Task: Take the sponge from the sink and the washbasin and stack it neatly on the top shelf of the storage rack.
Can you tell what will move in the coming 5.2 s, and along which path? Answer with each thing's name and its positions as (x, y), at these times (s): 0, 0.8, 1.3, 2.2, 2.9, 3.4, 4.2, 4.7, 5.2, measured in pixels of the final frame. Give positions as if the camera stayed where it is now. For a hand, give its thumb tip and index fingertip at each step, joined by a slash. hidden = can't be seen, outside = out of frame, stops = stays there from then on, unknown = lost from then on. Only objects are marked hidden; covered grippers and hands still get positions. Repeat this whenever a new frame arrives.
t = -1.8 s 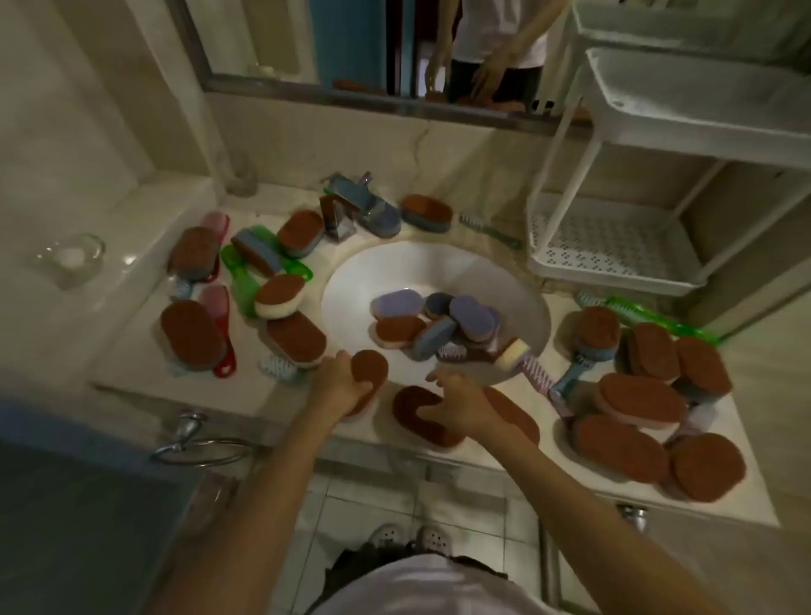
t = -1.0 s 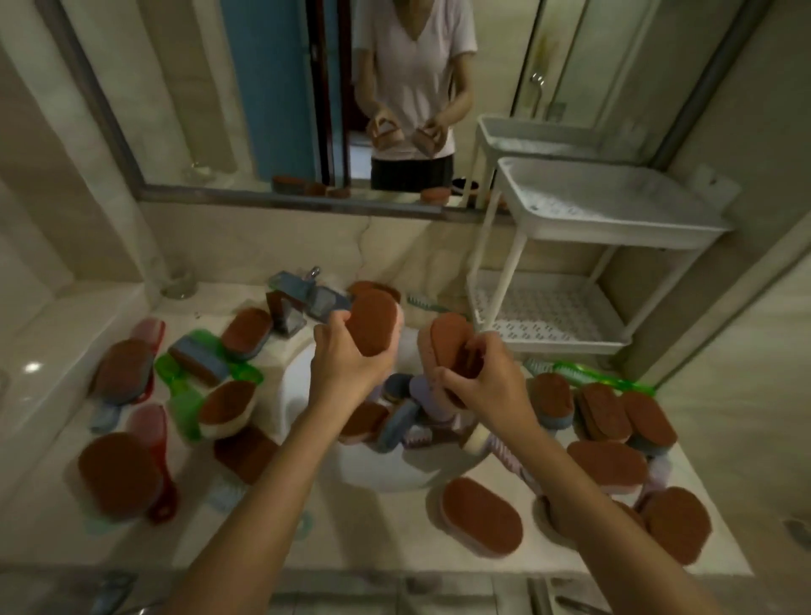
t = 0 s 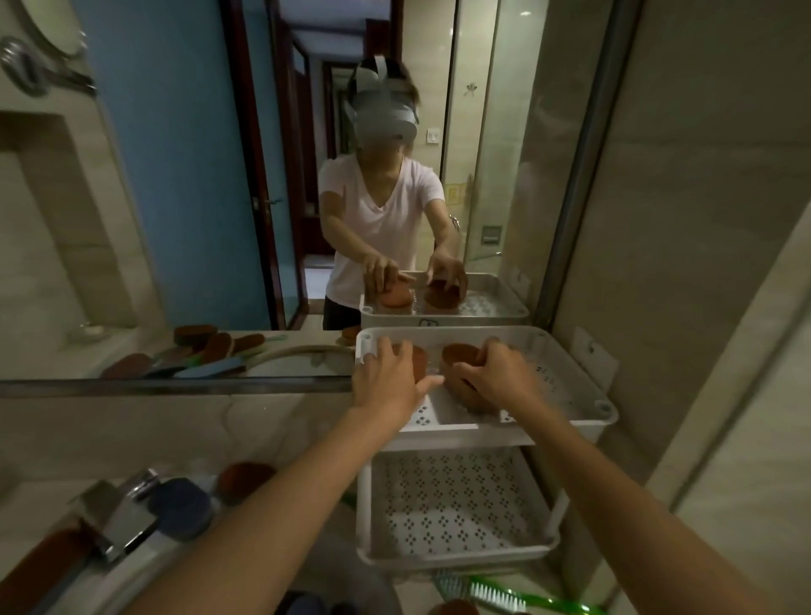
pink sponge with brown top: (411, 364) (393, 358) (396, 358) (389, 353) stops
pink sponge with brown top: (466, 374) (436, 358) (439, 356) stops
yellow sponge with brown top: outside outside outside outside outside outside (351, 440) (463, 333) (492, 350)
pink sponge with brown top: outside outside outside outside outside outside (469, 454) (531, 345) (531, 351)
left hand: (443, 368)/(408, 338) (403, 377)/(387, 348) (409, 373)/(386, 347) outside outside outside (385, 451)/(354, 388) (487, 330)/(453, 311) (487, 364)/(486, 332)
right hand: (456, 359)/(475, 355) (427, 377)/(438, 340) (428, 382)/(440, 342) outside outside outside (450, 463)/(505, 443) (513, 333)/(543, 337) (515, 348)/(539, 338)

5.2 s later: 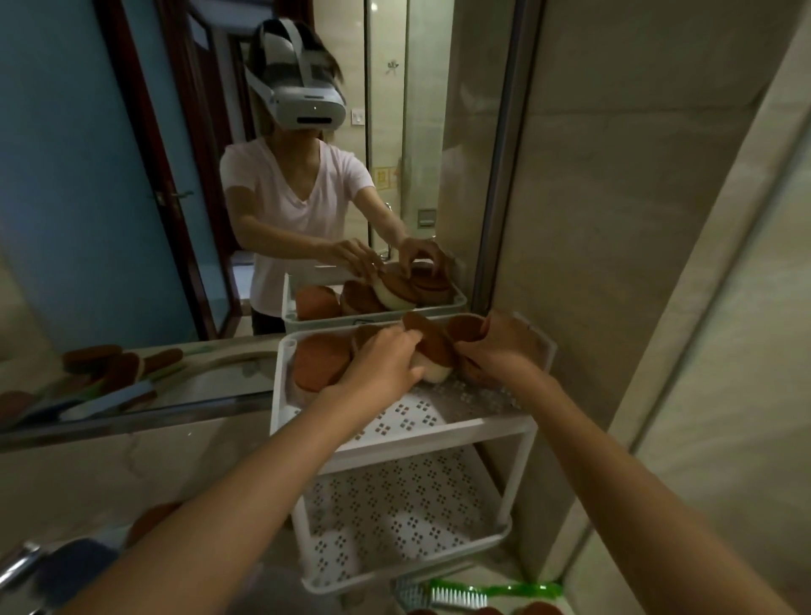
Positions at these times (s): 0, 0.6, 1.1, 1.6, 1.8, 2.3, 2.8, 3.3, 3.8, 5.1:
pink sponge with brown top: (367, 339) (361, 336) (366, 344) (371, 345) (372, 343) (375, 348) (370, 347) (368, 375) stops
yellow sponge with brown top: (428, 347) (425, 348) (432, 349) (433, 349) (435, 352) (431, 355) (429, 350) (424, 353) (422, 354) (418, 372)
left hand: (425, 363)/(422, 327) (411, 364)/(411, 327) (420, 344)/(421, 316) (431, 366)/(407, 344) (427, 359)/(408, 356) (426, 386)/(409, 326) (450, 380)/(440, 332) (441, 377)/(430, 338) (439, 380)/(430, 342) outside
right hand: (453, 340)/(477, 327) (451, 347)/(475, 325) (454, 348)/(477, 324) (458, 337)/(487, 317) (459, 334)/(487, 315) (458, 336)/(488, 318) (453, 341)/(478, 320) (459, 375)/(458, 336) (452, 367)/(449, 331) outside

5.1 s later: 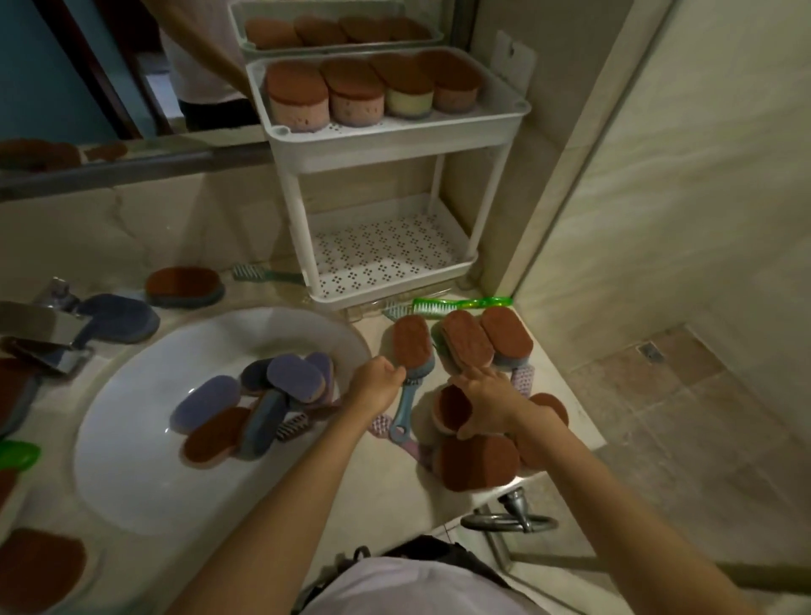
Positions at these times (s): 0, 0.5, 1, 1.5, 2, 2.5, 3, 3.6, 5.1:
blue sponge with brown top: (412, 345) (409, 344) (398, 313) (339, 102) (289, 54) (295, 70) (294, 66) (288, 52) (294, 33)
pink sponge with brown top: (456, 408) (466, 338) (471, 299) (445, 76) (363, 32) (363, 44) (349, 33) (346, 37) (353, 37)
left hand: (398, 368)/(393, 387) (428, 343)/(395, 351) (403, 310)/(389, 306) (347, 72)/(316, 60) (283, 11)/(267, 32) (320, 71)/(286, 31) (319, 91)/(289, 44) (310, 72)/(277, 38) (375, 113)/(381, 124)
right hand: (456, 433)/(448, 373) (447, 351)/(477, 322) (444, 289)/(481, 271) (405, 34)/(451, 36) outside/(368, 6) (357, 76)/(360, 28) (345, 68)/(357, 22) (344, 78)/(352, 26) (430, 136)/(414, 127)

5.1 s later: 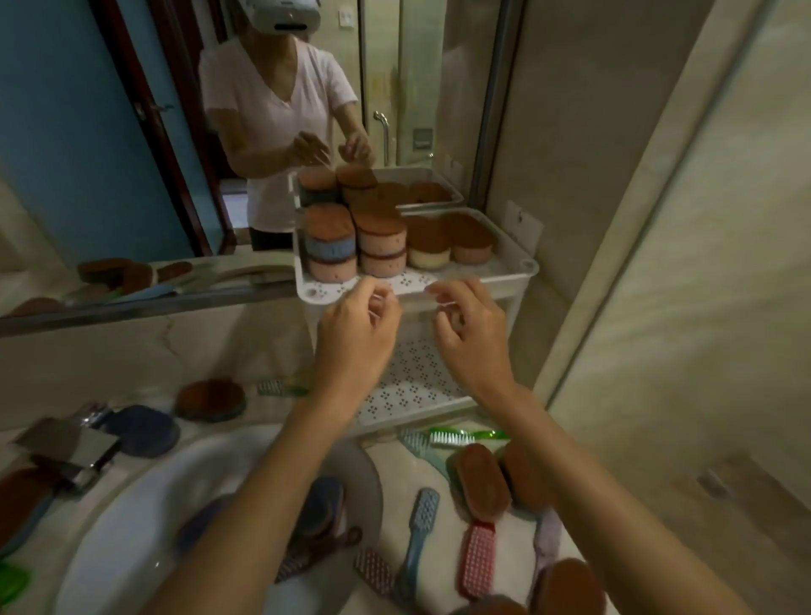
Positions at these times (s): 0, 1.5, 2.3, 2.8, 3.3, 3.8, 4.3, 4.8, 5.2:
pink sponge with brown top: (480, 481) (438, 354) (359, 176) (366, 183) (437, 162) (461, 204) (458, 211) stops
blue sponge with brown top: (526, 476) (507, 337) (424, 202) (416, 216) (422, 218) stops
left hand: (390, 286)/(395, 292) (436, 369)/(423, 335) (342, 163)/(346, 160) (350, 171)/(355, 166) (428, 160)/(432, 150) (426, 217)/(421, 198) (426, 222)/(420, 199) (410, 285)/(417, 288) (481, 560)/(467, 533)
right hand: (438, 303)/(426, 290) (500, 377)/(525, 341) (409, 199)/(423, 179) (402, 222)/(403, 212) (419, 188)/(446, 169) (454, 206)/(465, 184) (449, 227)/(452, 195) (461, 313)/(453, 290) (518, 537)/(520, 513)

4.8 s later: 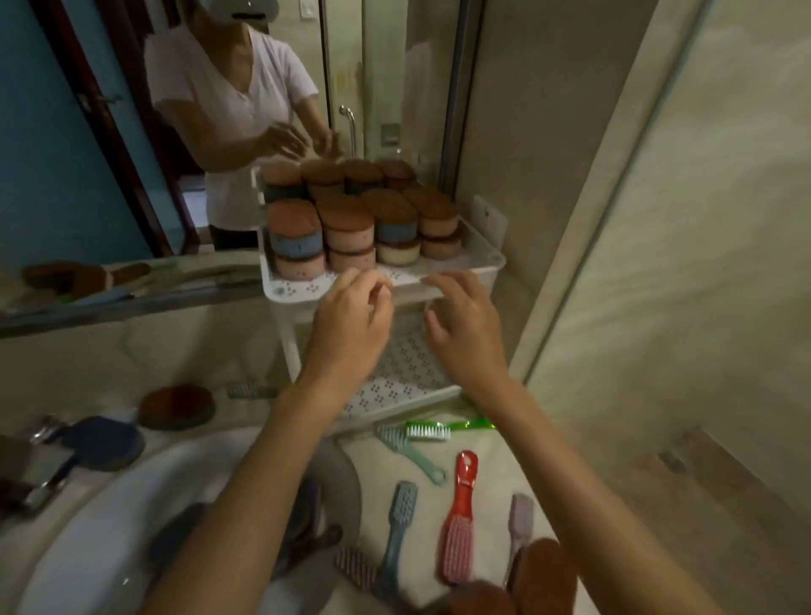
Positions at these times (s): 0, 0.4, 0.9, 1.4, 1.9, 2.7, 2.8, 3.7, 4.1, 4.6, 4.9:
pink sponge with brown top: (471, 600) (471, 600) outside (460, 494) (364, 230) (352, 267) (350, 267) (350, 276) stops
pink sponge with brown top: (544, 577) (544, 577) (547, 572) (527, 482) (444, 239) (417, 255) stops
left hand: (380, 280)/(387, 283) (459, 547)/(445, 522) outside/(470, 559) (472, 529)/(444, 465) (375, 270)/(337, 191) (361, 270)/(345, 248) (356, 269)/(339, 245) (189, 331)/(188, 323) outside outside outside
right hand: (431, 307)/(424, 284) (493, 522)/(495, 499) (513, 584)/(577, 554) (516, 510)/(563, 463) (447, 274)/(471, 219) (432, 252)/(414, 243) (416, 254)/(409, 245) (237, 336)/(224, 331) outside outside outside

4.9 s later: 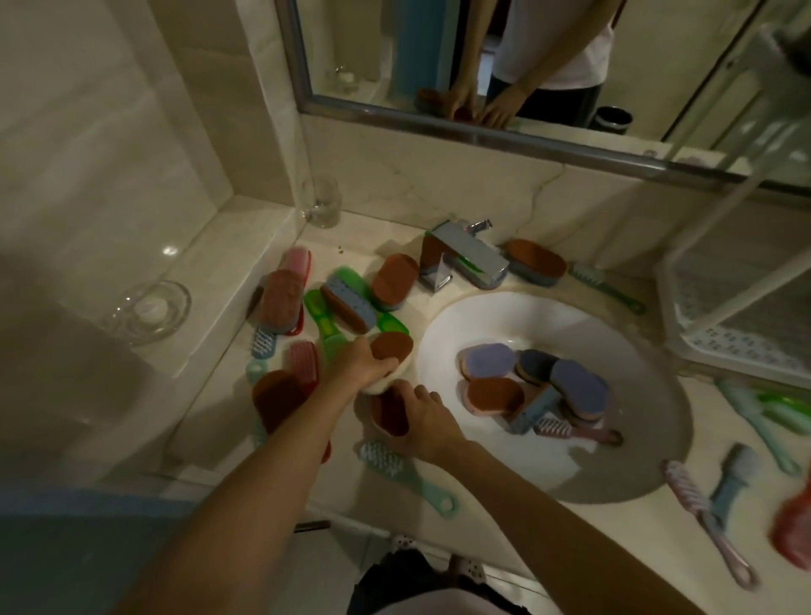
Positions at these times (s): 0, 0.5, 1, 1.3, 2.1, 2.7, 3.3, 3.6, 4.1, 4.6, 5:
yellow sponge with brown top: (387, 356) (477, 278) outside outside outside outside outside hidden hidden hidden hidden
yellow sponge with brown top: (392, 412) (550, 309) outside outside outside outside outside hidden hidden hidden hidden
blue sponge with brown top: (278, 399) (278, 399) (278, 399) (278, 399) (278, 399) (278, 399) (278, 399) (278, 399) (287, 410) (321, 344) (358, 313)
left hand: (396, 357)/(377, 345) (473, 316)/(455, 245) outside outside outside outside (730, 236)/(714, 223) (447, 357)/(444, 355) (280, 406)/(254, 414) (280, 327)/(284, 337) (302, 310)/(257, 289)
right hand: (379, 432)/(391, 383) (541, 346)/(561, 277) outside outside outside outside outside/(774, 271) (509, 362)/(488, 351) (312, 419)/(314, 406) (320, 352)/(339, 341) (359, 317)/(371, 306)

